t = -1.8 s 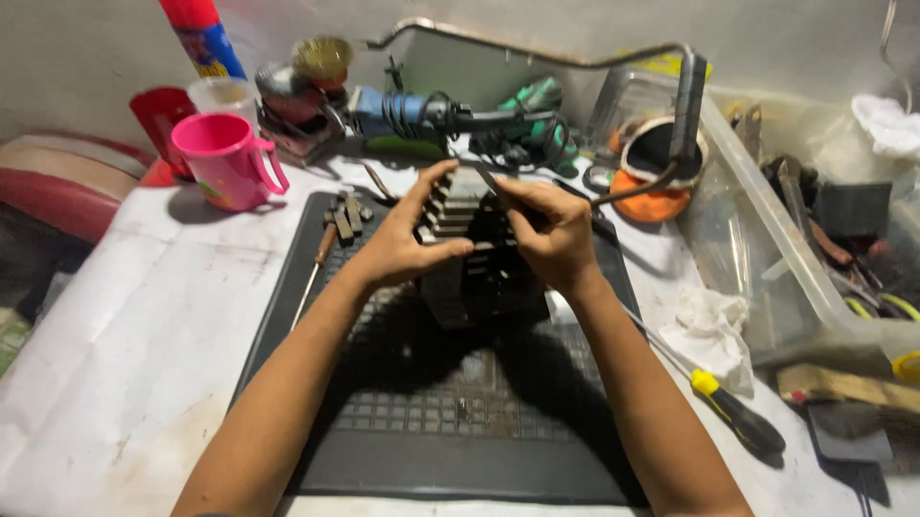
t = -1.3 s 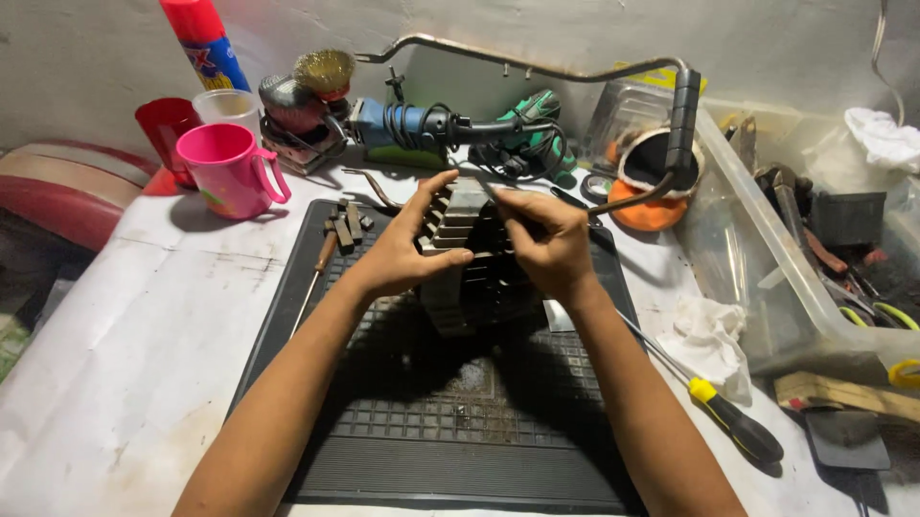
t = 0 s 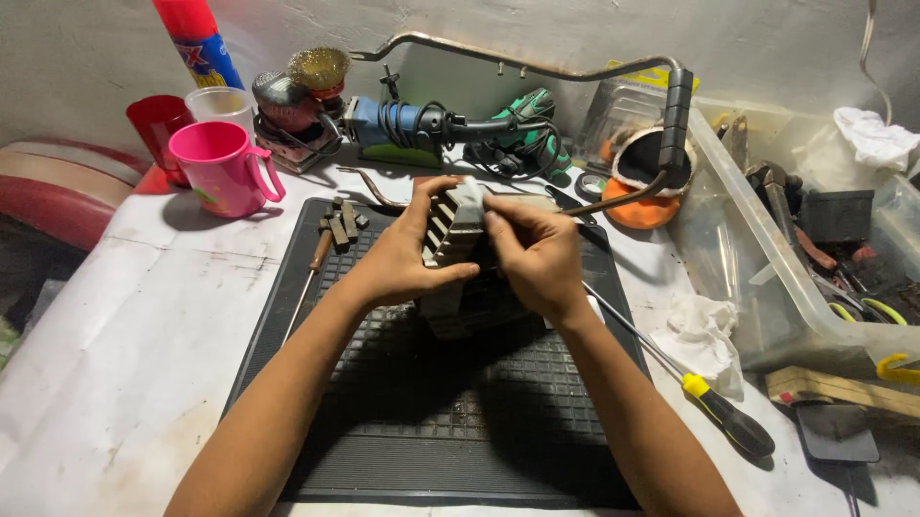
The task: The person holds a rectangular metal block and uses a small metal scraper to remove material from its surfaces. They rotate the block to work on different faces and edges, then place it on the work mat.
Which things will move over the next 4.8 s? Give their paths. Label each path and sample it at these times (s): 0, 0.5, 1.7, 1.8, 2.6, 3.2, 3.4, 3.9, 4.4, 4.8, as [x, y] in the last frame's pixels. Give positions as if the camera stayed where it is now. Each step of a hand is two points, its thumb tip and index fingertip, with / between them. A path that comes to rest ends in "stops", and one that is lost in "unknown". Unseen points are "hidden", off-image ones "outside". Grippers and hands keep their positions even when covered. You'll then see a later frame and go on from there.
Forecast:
finned grey metal block: [474, 258] [470, 261] [472, 256] [473, 258] [473, 257] [474, 261] [475, 259] [478, 253] [497, 255] [499, 259]
small flat metal scraper: [476, 198] [460, 213] [467, 214] [464, 214] [462, 216] [460, 222] [462, 217] [550, 215] [607, 258] [578, 261]
left hand: [481, 272]/[461, 174] [470, 273]/[450, 171] [474, 265]/[448, 181] [474, 264]/[447, 182] [472, 265]/[446, 182] [470, 267]/[451, 180] [471, 262]/[449, 175] [465, 248]/[437, 176] [430, 279]/[467, 185] [445, 306]/[457, 195]
right hand: [489, 213]/[480, 199] [477, 227]/[466, 210] [492, 224]/[473, 214] [495, 221]/[474, 216] [496, 216]/[472, 216] [501, 227]/[473, 223] [502, 225]/[479, 223] [560, 233]/[555, 215] [636, 268]/[628, 254] [599, 281]/[595, 263]

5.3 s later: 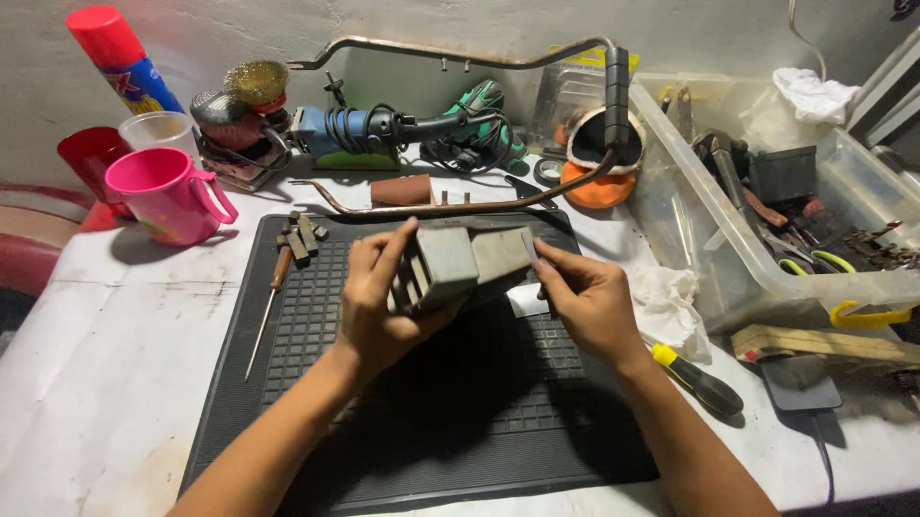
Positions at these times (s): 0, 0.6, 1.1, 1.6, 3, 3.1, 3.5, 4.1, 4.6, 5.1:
finned grey metal block: [463, 266] [439, 233] [448, 248] stops
small flat metal scraper: [529, 247] [518, 229] [488, 236] [495, 238] [502, 237] [506, 239] [508, 241] [490, 246] stops
left hand: [457, 307]/[411, 223] [437, 263]/[392, 181] [448, 277]/[406, 201] stops
right hand: [538, 262]/[534, 240] [521, 243]/[522, 223] [490, 255]/[488, 238] [498, 254]/[492, 240] [506, 258]/[501, 240] [512, 256]/[507, 240] [513, 255]/[506, 243] [498, 265]/[493, 246] [499, 264]/[494, 246] [505, 258]/[497, 243]

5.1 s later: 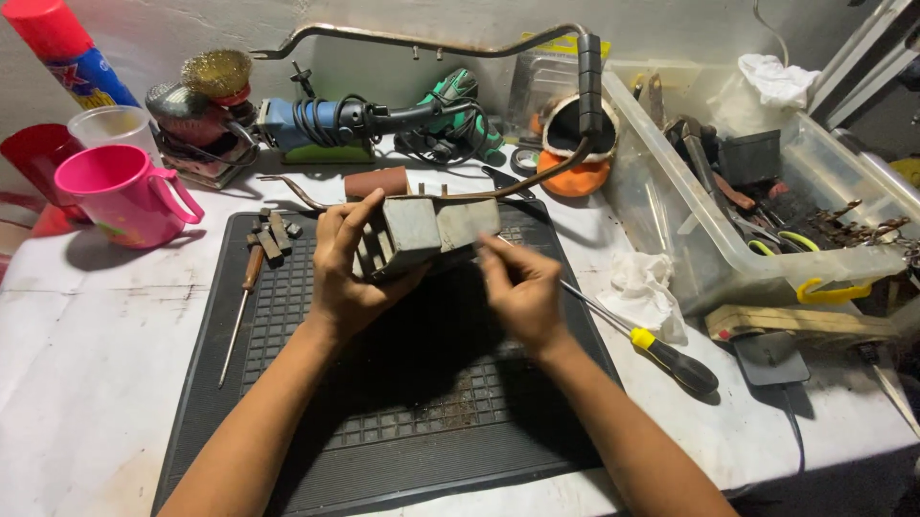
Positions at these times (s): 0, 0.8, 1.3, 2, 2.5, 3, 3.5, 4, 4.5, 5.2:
small flat metal scraper: [476, 236] [482, 228] [467, 232] [435, 257] [462, 243] [482, 228] [465, 241] [446, 249] [464, 246] [528, 217]
right hand: [484, 250]/[476, 235] [488, 246]/[480, 230] [474, 251]/[466, 236] [436, 273]/[428, 260] [463, 253]/[456, 249] [487, 241]/[480, 237] [469, 254]/[461, 249] [450, 264]/[444, 257] [464, 257]/[455, 251] [547, 230]/[538, 224]

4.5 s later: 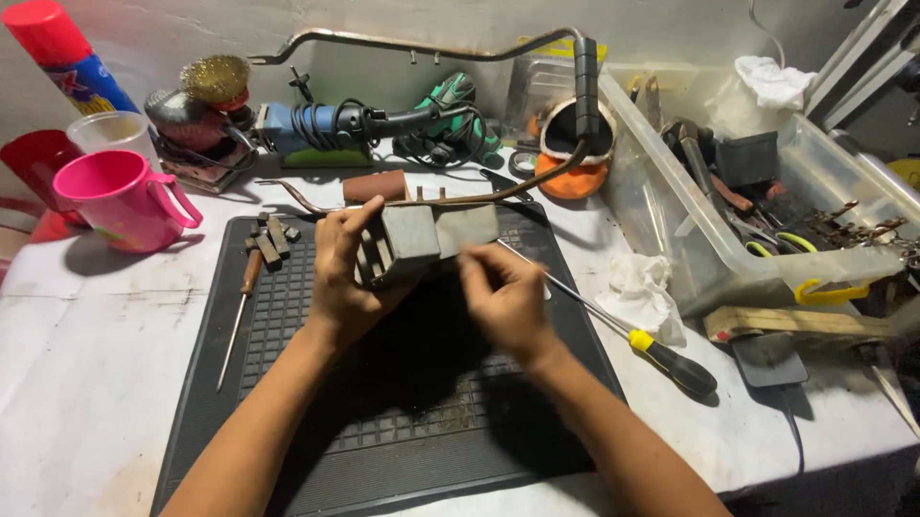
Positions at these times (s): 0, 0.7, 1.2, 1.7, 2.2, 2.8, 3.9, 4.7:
small flat metal scraper: [461, 248] [525, 220] [515, 265] [516, 258] [462, 245] [455, 254] [478, 229] [484, 223]
right hand: [461, 259]/[453, 254] [544, 233]/[535, 226] [527, 241]/[518, 243] [516, 248]/[506, 241] [487, 269]/[472, 253] [483, 268]/[461, 252] [504, 267]/[483, 232] [514, 253]/[493, 231]

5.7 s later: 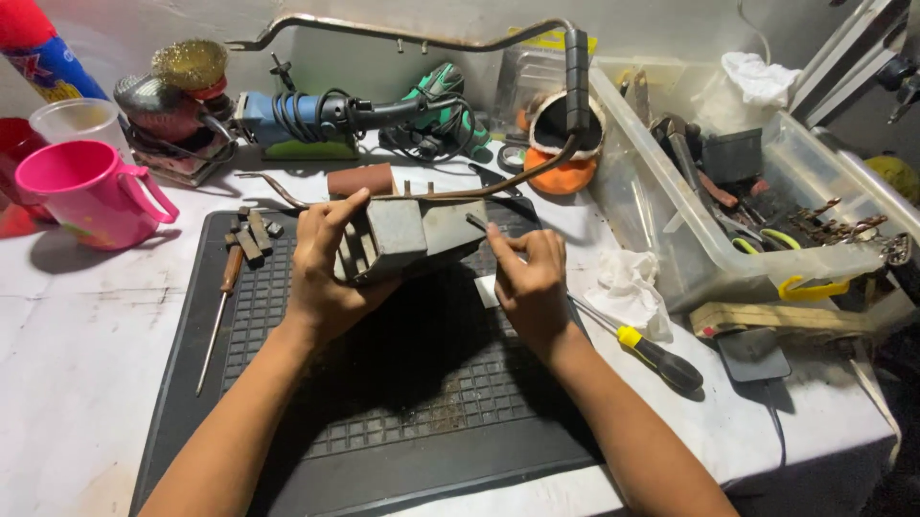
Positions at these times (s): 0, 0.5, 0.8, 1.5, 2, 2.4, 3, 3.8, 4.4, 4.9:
small flat metal scraper: [479, 224] [475, 226] [472, 230] [465, 231] [472, 238] [460, 258] [462, 259] [462, 231] [464, 228] [458, 219]
left hand: [402, 271]/[363, 192] [402, 269]/[360, 190] [405, 272]/[363, 191] [396, 268]/[356, 189] [379, 276]/[349, 188] [384, 280]/[351, 190] [385, 278]/[349, 194] [390, 274]/[350, 190] stops
right hand: [507, 252]/[488, 228] [503, 258]/[484, 230] [499, 263]/[478, 237] [498, 248]/[474, 237] [509, 248]/[481, 243] [498, 259]/[472, 262] [506, 254]/[473, 259] [503, 233]/[471, 232] [505, 230]/[473, 232] [496, 213]/[465, 217]

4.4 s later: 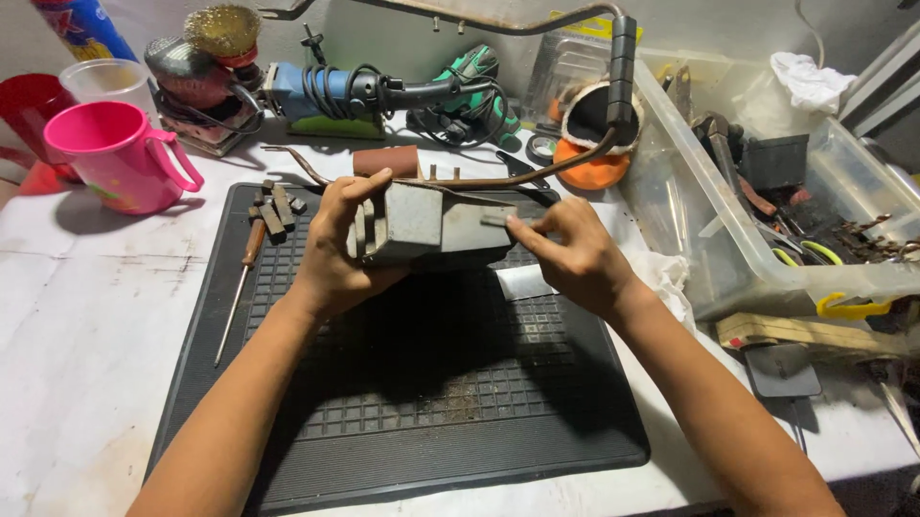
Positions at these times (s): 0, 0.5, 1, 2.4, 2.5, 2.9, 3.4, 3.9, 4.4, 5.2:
finned grey metal block: [433, 224] [431, 222] [431, 223] [458, 240] [461, 240] [456, 237] stops
small flat metal scraper: [497, 220] [492, 210] [507, 195] [517, 222] [523, 214] [518, 212] [498, 212] [485, 219] [507, 211] [485, 216]
left hand: [415, 261]/[388, 172] [420, 259]/[384, 170] [420, 259]/[385, 172] [447, 272]/[423, 200] [449, 273]/[425, 201] [450, 270]/[422, 196] [449, 272]/[420, 199] stops
right hand: [539, 225]/[506, 225] [531, 207]/[500, 208] [550, 204]/[521, 194] [519, 247]/[518, 213] [529, 233]/[526, 202] [521, 234]/[519, 204] [506, 239]/[498, 210] [491, 244]/[481, 213] [521, 239]/[510, 210] [498, 248]/[484, 218]

